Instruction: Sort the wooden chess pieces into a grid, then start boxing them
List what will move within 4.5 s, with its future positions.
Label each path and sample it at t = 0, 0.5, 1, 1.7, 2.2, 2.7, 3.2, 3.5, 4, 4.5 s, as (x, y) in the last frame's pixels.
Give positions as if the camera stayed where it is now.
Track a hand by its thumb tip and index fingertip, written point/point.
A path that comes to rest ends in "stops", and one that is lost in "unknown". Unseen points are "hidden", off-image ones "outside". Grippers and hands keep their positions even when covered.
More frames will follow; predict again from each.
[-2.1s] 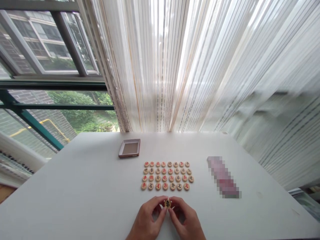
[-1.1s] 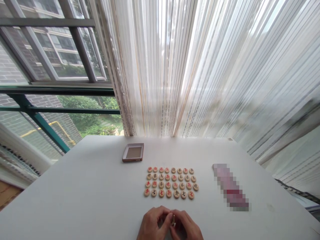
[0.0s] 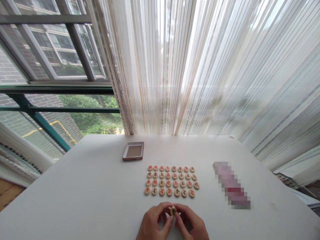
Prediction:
left hand: (171, 216)/(173, 207) (170, 221)/(175, 212) (172, 219)/(174, 208) (171, 214)/(173, 206) (173, 214)/(172, 213) (169, 211)/(173, 205) (170, 214)/(173, 204) (171, 216)/(174, 206) stops
right hand: (176, 214)/(172, 207) (173, 213)/(172, 215) (176, 216)/(173, 208) (176, 217)/(173, 208) (175, 222)/(170, 212) (175, 216)/(172, 206) (177, 214)/(173, 204) (175, 212)/(173, 206) (169, 212)/(173, 215) (174, 206)/(173, 218)

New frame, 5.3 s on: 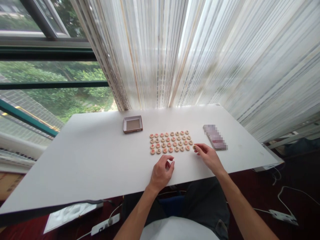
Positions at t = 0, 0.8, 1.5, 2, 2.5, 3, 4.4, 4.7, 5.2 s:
white cardboard box tray: (133, 124) (133, 124) (133, 124) (134, 124) (173, 101) (169, 100) (169, 96) (156, 100) (157, 114)
printed chess box lid: (133, 131) (133, 131) (133, 131) (136, 130) (174, 104) (169, 103) (171, 106) (175, 105) (173, 109)
left hand: (173, 162)/(174, 159) (171, 158)/(171, 157) (164, 150)/(165, 149) (135, 131)/(136, 130) (167, 112)/(171, 111) (168, 112)/(171, 110) (163, 111)/(167, 111) (152, 114)/(154, 114) (160, 118)/(156, 107)
right hand: (195, 146)/(193, 145) (197, 144)/(197, 146) (196, 145)/(196, 146) (199, 144)/(198, 145) (193, 107)/(187, 106) (175, 100)/(171, 100) (174, 106)/(174, 105) (180, 107)/(181, 105) (180, 106)/(178, 105)

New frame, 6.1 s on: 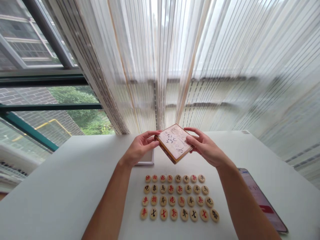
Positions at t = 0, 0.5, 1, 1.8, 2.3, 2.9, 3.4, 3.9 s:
white cardboard box tray: (147, 158) (147, 158) (147, 158) (147, 158) (147, 158) (147, 158) (142, 154) (164, 200)
printed chess box lid: (175, 143) (167, 156) (173, 160) (175, 147) (174, 149) (172, 145) stops
left hand: (159, 143)/(161, 133) (161, 135)/(159, 129) (167, 145)/(167, 136) (169, 145)/(166, 139) (172, 161)/(171, 144) (149, 144)/(148, 137) (135, 148)/(134, 149) (152, 171)/(158, 160)
right hand: (187, 138)/(183, 129) (184, 147)/(178, 142) (179, 154)/(178, 151) (180, 147)/(184, 149) (179, 159)/(179, 142) (180, 154)/(177, 147) (180, 150)/(176, 144) (204, 191)/(194, 172)

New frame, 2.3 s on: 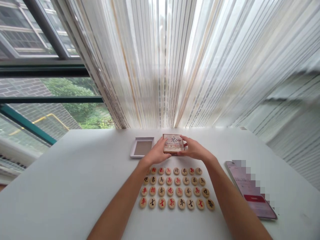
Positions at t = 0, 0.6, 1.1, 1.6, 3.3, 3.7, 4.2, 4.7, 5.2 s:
white cardboard box tray: (142, 147) (142, 147) (142, 147) (165, 182) outside stops
round wooden chess piece with black character: (177, 171) (177, 171) (177, 171) (177, 171) (177, 171) (177, 171) (177, 171) (177, 171) (176, 165)
left hand: (171, 155)/(170, 138) (148, 138)/(148, 131) (135, 142)/(134, 143) (153, 162)/(158, 153) (142, 226)/(145, 206) (146, 163)/(146, 162) (141, 162)/(142, 163) stops
right hand: (178, 152)/(178, 137) (179, 148)/(176, 141) (179, 143)/(175, 138) (202, 180)/(192, 163) outside/(207, 228) (231, 212)/(225, 208) (221, 196)/(210, 182) (188, 170)/(184, 167) (175, 168)/(171, 164)

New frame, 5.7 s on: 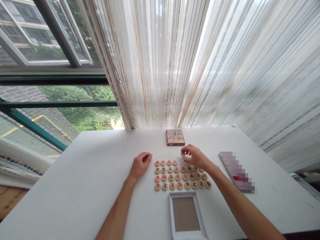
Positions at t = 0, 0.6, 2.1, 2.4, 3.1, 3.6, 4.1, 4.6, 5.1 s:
round wooden chess piece with black character: (186, 153) (207, 201) (207, 193) (208, 193) (207, 196) (189, 201) (174, 201) stops
left hand: (151, 156)/(152, 157) (152, 156)/(152, 157) (151, 156)/(152, 157) (155, 158)/(155, 158) (171, 222)/(173, 209) (172, 223)/(174, 213) stops
right hand: (183, 156)/(181, 154) (211, 208)/(208, 206) (211, 200)/(206, 188) (213, 200)/(207, 188) (209, 203)/(207, 193) (189, 206)/(190, 202) (174, 200)/(175, 201) (173, 199)/(171, 199) (174, 197)/(172, 203)

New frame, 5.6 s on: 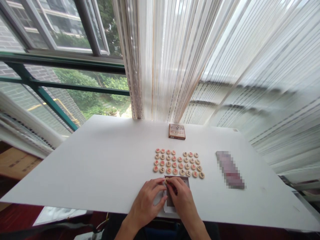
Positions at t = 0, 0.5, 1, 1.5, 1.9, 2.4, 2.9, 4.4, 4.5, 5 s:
round wooden chess piece with black character: (189, 173) (189, 173) (189, 173) (189, 174) (191, 181) (198, 188) (198, 186) (183, 157) (183, 156) (183, 159)
right hand: (170, 184)/(165, 182) (172, 184)/(166, 180) (204, 188)/(196, 175) (200, 187)/(187, 173) (202, 195)/(190, 180) (202, 194)/(196, 186) (200, 188)/(194, 185) (183, 161)/(178, 157) (185, 159)/(178, 155) (185, 163)/(177, 157)

